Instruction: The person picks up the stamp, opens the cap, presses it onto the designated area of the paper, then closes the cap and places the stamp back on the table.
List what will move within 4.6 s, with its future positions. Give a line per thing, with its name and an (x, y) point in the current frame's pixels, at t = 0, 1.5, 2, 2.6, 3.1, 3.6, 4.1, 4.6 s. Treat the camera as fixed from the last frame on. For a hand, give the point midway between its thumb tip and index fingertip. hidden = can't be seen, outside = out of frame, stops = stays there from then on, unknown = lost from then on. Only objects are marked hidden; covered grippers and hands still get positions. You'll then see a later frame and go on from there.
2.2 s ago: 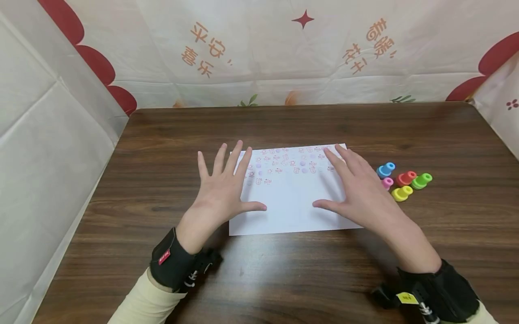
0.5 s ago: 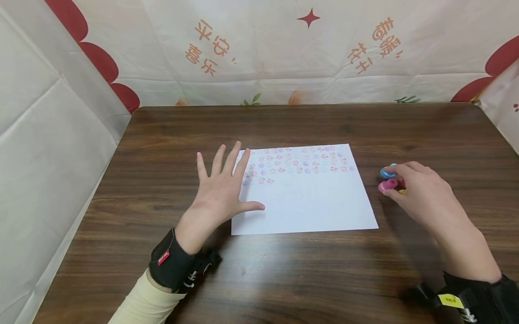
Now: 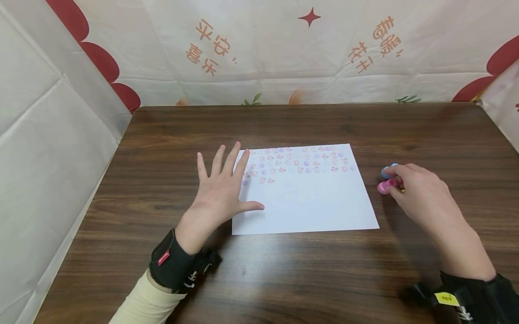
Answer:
pink stamp: (389, 184) (354, 173) (332, 174) (320, 175) (310, 178) (302, 186) (298, 189) (299, 190)
pink stamp cap: (382, 188) (347, 175) (324, 175) (312, 177) (300, 179) (291, 186) (288, 190) (288, 191)
right hand: (393, 181) (362, 174) (344, 174) (331, 175) (322, 179) (314, 185) (310, 189) (308, 190)

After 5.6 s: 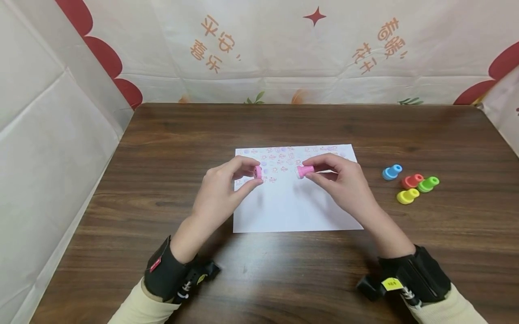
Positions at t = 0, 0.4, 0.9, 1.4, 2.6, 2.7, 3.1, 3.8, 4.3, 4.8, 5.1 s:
pink stamp: (306, 171) (292, 171) (285, 172) (283, 175) (280, 176) (281, 176) (280, 177) (280, 178) (280, 178) (285, 171) (292, 165)
right hand: (314, 171) (299, 169) (291, 171) (289, 173) (291, 174) (291, 174) (292, 175) (291, 174) (292, 174) (294, 171) (298, 167)

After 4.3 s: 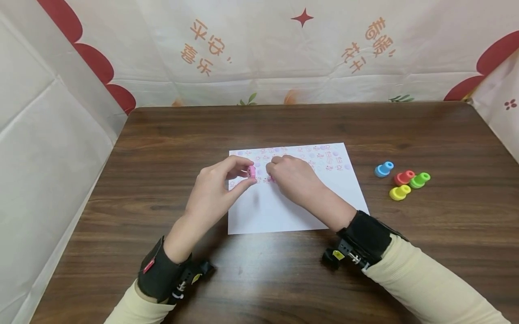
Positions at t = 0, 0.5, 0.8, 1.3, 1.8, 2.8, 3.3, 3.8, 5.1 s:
pink stamp: (272, 178) (278, 171) (284, 165) (285, 167) (285, 171) (280, 175) (279, 178) (279, 178) (275, 175)
pink stamp cap: (252, 171) (251, 171) (251, 171) (257, 171) (262, 172) (269, 175) (269, 178) (268, 179) (264, 175)
left hand: (262, 176) (261, 175) (262, 174) (267, 174) (273, 174) (279, 177) (280, 179) (281, 180) (277, 177)

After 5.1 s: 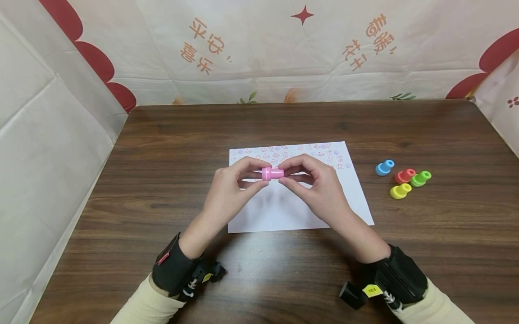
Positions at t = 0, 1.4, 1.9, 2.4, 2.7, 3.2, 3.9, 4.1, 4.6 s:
pink stamp: (276, 174) (244, 155) (213, 145) (181, 152) (173, 156) (171, 172) (172, 187) stops
pink stamp cap: (265, 174) (234, 158) (207, 152) (185, 158) (176, 162) (175, 177) (176, 192) stops
left hand: (278, 176) (249, 159) (222, 149) (195, 154) (185, 158) (182, 175) (183, 189) stops
right hand: (288, 175) (320, 165) (345, 162) (367, 160) (377, 160) (398, 165) (415, 171) (416, 172) (416, 181)

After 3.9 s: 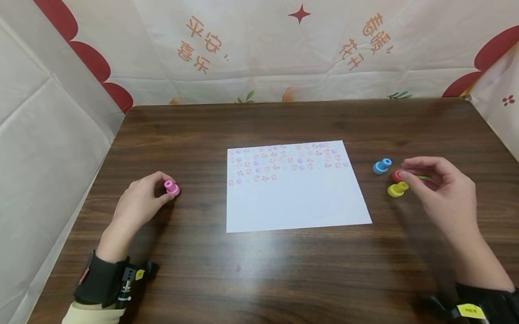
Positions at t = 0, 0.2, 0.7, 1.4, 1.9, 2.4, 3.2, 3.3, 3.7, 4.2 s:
yellow stamp: (401, 187) (401, 187) (401, 187) (400, 187) (401, 188) (400, 187) (390, 184) (386, 183) (370, 177) (345, 172)
yellow stamp cap: (393, 192) (393, 192) (393, 192) (393, 191) (394, 191) (393, 191) (381, 187) (377, 187) (362, 181) (337, 175)
left hand: (181, 189) (182, 190) (181, 191) (182, 191) (182, 189) (182, 187) (194, 180) (197, 180) (212, 177) (227, 176)
right hand: (413, 168) (414, 169) (414, 178) (409, 185) (407, 187) (407, 187) (397, 184) (394, 184) (377, 179) (351, 174)

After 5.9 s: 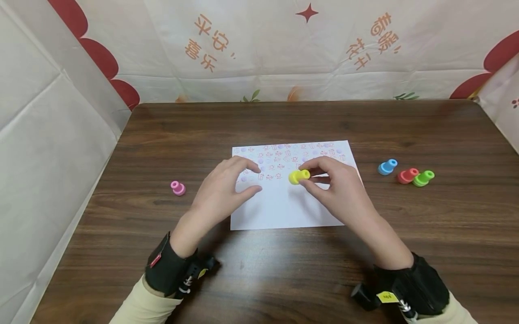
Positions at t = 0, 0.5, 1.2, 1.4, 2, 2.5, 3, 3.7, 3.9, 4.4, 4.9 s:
yellow stamp: (302, 176) (294, 178) (286, 182) (283, 183) (282, 184) (282, 184) (283, 184) (282, 186) (283, 186) (298, 181) (299, 181)
yellow stamp cap: (294, 178) (286, 181) (277, 184) (274, 185) (273, 186) (272, 185) (272, 185) (272, 185) (273, 185) (255, 176) (255, 178)
left hand: (268, 181) (271, 182) (279, 186) (280, 187) (280, 189) (279, 187) (279, 187) (281, 188) (282, 188) (265, 178) (264, 180)
right hand: (309, 178) (301, 179) (292, 184) (290, 185) (288, 186) (290, 186) (291, 187) (289, 189) (288, 189) (305, 183) (307, 182)

